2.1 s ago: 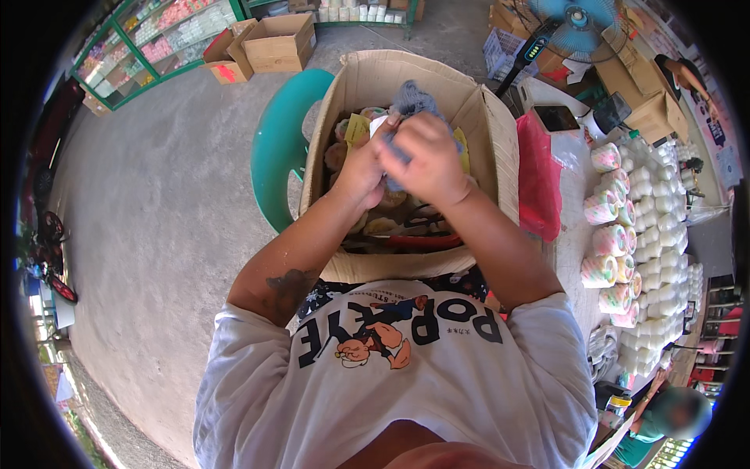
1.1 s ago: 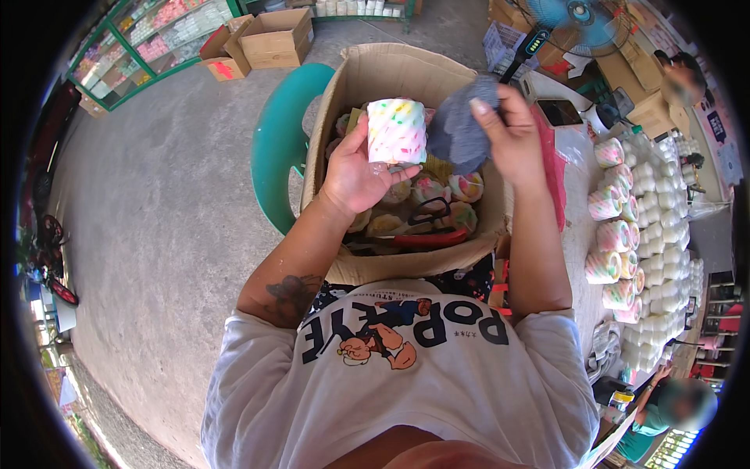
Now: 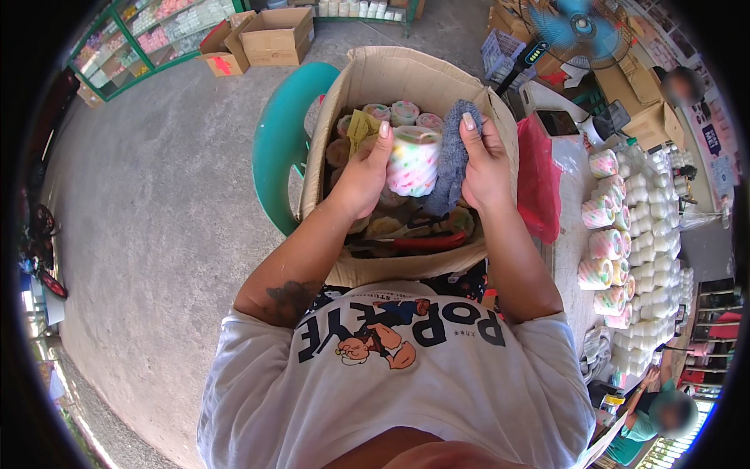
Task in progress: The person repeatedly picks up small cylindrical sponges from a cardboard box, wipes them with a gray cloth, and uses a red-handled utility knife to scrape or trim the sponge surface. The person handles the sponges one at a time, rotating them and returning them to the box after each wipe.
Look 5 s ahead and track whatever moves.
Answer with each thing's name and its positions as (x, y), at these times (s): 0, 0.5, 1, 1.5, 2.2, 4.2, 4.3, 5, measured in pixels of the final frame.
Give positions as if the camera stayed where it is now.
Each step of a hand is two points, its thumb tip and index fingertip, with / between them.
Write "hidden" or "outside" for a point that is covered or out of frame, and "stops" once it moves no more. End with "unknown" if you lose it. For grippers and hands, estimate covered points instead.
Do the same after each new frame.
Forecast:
white cylindrical candle with pastel flecks: (414, 162) (411, 171) (422, 167) (415, 163) (411, 156) (393, 149) (395, 148) (441, 181)
gray cloth: (452, 158) (490, 165) (439, 160) (467, 194) (414, 194) (456, 159) stops
left hand: (399, 133)/(411, 132) (427, 190)/(419, 136) (427, 184)/(420, 135) (421, 185)/(416, 136) (410, 174)/(409, 130) (419, 174)/(384, 119) (420, 174)/(385, 119) (425, 145)/(444, 155)
right hand: (469, 116)/(456, 113) (416, 168)/(434, 166) (436, 153)/(450, 153) (447, 157)/(453, 158) (422, 194)/(424, 183) (428, 217)/(424, 203) (423, 234)/(417, 218) (464, 227)/(466, 193)

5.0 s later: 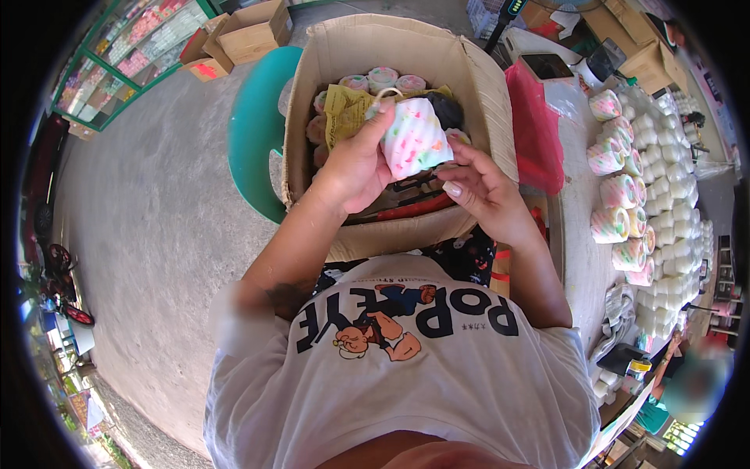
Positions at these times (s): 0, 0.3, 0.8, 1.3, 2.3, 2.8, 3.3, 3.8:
white cylindrical candle with pastel flecks: (415, 138) (422, 157) (411, 154) (535, 175) (609, 261) stops
gray cloth: (445, 113) (445, 113) (445, 113) (445, 113) (445, 113) (419, 126) stops
left hand: (386, 102)/(416, 111) (399, 123)/(425, 130) (376, 123)/(407, 132) (527, 218)/(542, 139) (373, 103)/(367, 87) (368, 130)/(375, 97) (376, 141)/(382, 106) (382, 143)/(377, 104)
right hand: (449, 185)/(447, 148) (455, 184)/(447, 158) (416, 197)/(453, 124) (506, 193)/(561, 160) (506, 170)/(518, 136) (426, 122)/(418, 116) stops

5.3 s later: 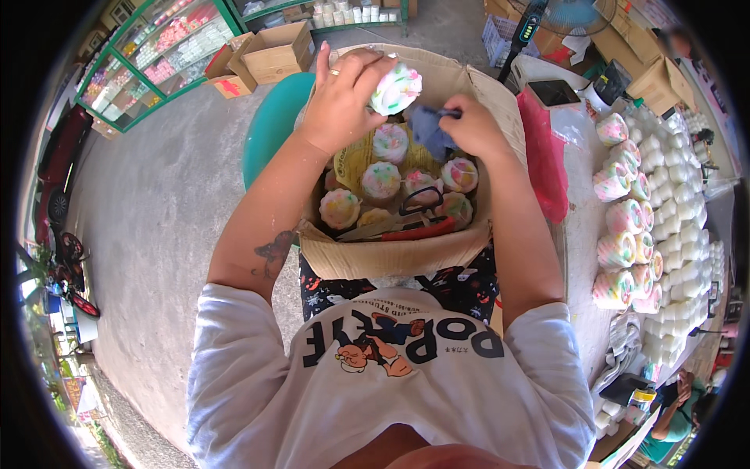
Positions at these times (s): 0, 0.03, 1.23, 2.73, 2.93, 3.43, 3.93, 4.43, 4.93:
white cylindrical candle with pastel flecks: (395, 89) (392, 93) (391, 132) (400, 136) (402, 143) (393, 137) (405, 137) (376, 140) (374, 132)
gray cloth: (431, 130) (432, 126) (421, 188) (437, 162) (395, 155) (414, 166) (433, 174) (411, 146) (411, 146)
left hand: (385, 111)/(394, 60) (385, 114)/(390, 63) (396, 150)/(386, 106) (409, 160)/(394, 106) (408, 158)/(399, 110) (396, 154)/(392, 109) (416, 160)/(398, 108) (366, 108)/(388, 114) (344, 98)/(388, 106)
right hand: (444, 123)/(447, 113) (449, 118)/(452, 108) (423, 145)/(432, 140) (487, 135)/(488, 129) (429, 144)/(425, 124) (454, 145)/(445, 132) (475, 138)/(476, 121) (424, 204)/(420, 187) (451, 230)/(440, 220)

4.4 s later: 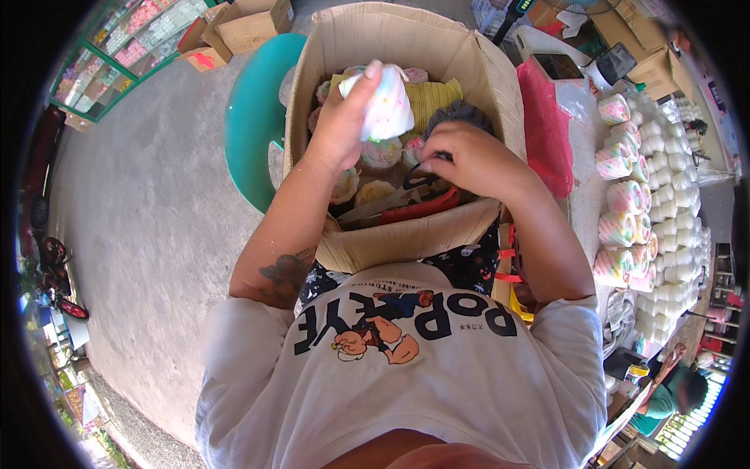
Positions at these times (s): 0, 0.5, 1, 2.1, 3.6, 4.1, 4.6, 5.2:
white cylindrical candle with pastel flecks: (382, 103) (381, 94) (378, 92) (372, 116) (367, 145) (374, 155) (371, 116) (374, 142)
red-handled utility knife: (420, 208) (426, 203) (443, 199) (418, 111) (401, 109) (416, 104) (444, 127) (441, 156)
left hand: (374, 67)/(393, 76) (349, 55)/(396, 66) (344, 52)/(393, 65) (331, 92)/(372, 90) (318, 127)/(369, 126) (323, 128)/(372, 124) (392, 153)/(329, 76) (389, 177)/(361, 106)
right hand: (432, 174)/(427, 155) (459, 202)/(446, 191) (475, 196)/(473, 185) (423, 136)/(418, 92) (426, 129)/(421, 96) (430, 124)/(427, 97) (451, 146)/(446, 124) (450, 172)/(450, 142)

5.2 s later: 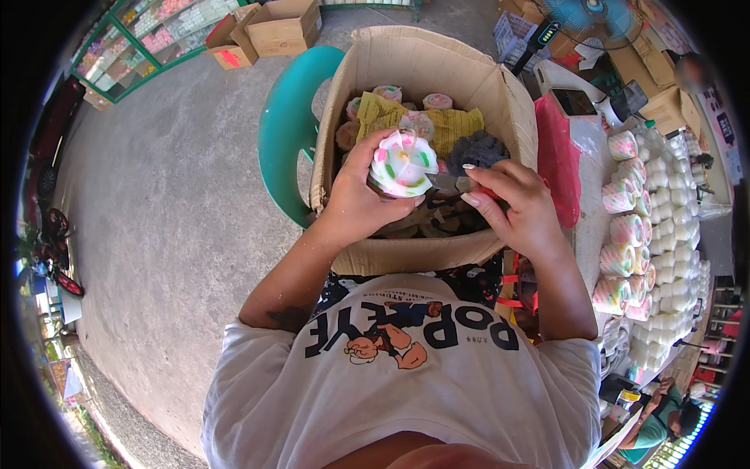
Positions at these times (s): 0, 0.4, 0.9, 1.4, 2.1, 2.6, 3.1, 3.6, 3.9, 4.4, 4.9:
white cylindrical candle with pastel flecks: (403, 164) (405, 168) (419, 187) (402, 173) (386, 158) (393, 165) (398, 170) (399, 174) (400, 177) (401, 183) (403, 185)
red-handled utility knife: (475, 188) (479, 186) (475, 150) (476, 159) (442, 193) (435, 202) (445, 187) (449, 184) (463, 172) (464, 168) (466, 167)
left hand: (413, 198)/(394, 129) (411, 203)/(396, 132) (419, 215)/(415, 148) (415, 189)/(402, 142) (367, 126)/(395, 138) (372, 128)/(402, 147) (382, 136)/(400, 150) (386, 136)/(408, 153) (388, 139)/(410, 157) (394, 144)/(412, 162) (393, 146)/(412, 164)
right hand: (471, 199)/(473, 172) (473, 194)/(480, 169) (455, 171)/(446, 147) (474, 172)/(476, 156) (446, 207)/(437, 184) (441, 215)/(431, 191) (451, 199)/(439, 179) (451, 197)/(444, 174) (465, 187)/(459, 163) (469, 179)/(462, 160) (474, 179)/(467, 157)

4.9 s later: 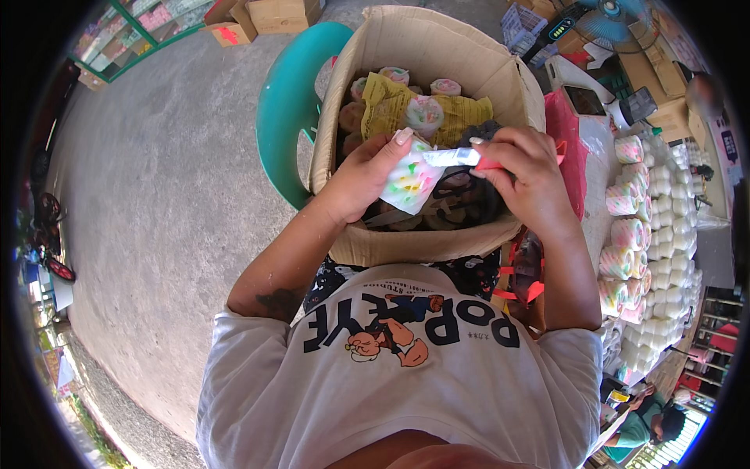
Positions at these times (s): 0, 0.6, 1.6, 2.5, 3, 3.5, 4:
white cylindrical candle with pastel flecks: (411, 172) (390, 138) (400, 148) (408, 167) (408, 170) (407, 163) (388, 136)
red-handled utility knife: (480, 158) (487, 165) (453, 193) (476, 169) (485, 160) (503, 141) (492, 162)
left hand: (404, 131)/(421, 151) (366, 104)/(408, 109) (375, 115)/(414, 124) (390, 125)/(425, 139) (394, 128)/(428, 143) (383, 124)/(426, 136) (359, 116)/(398, 105)
right hand: (487, 172)/(482, 149) (482, 182)/(482, 150) (455, 208)/(452, 182) (483, 178)/(475, 157) (490, 169)/(482, 148) (503, 150)/(503, 125) (493, 171)/(490, 142)

